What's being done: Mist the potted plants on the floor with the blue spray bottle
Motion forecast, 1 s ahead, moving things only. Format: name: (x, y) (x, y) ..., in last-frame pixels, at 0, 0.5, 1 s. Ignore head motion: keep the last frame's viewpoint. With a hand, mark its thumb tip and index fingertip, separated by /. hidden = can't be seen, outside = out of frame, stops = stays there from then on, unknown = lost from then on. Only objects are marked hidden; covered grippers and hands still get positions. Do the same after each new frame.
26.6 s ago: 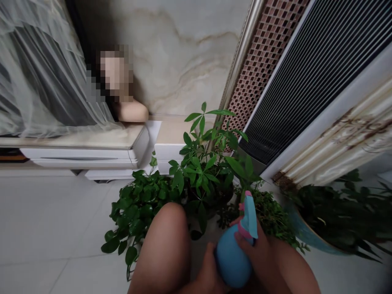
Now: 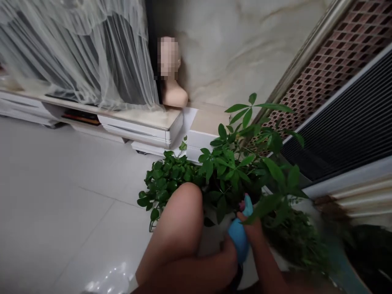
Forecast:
blue spray bottle: (239, 232) (241, 223) (243, 223)
right hand: (238, 210)/(241, 195) (244, 207)/(250, 195) (244, 207)/(255, 191)

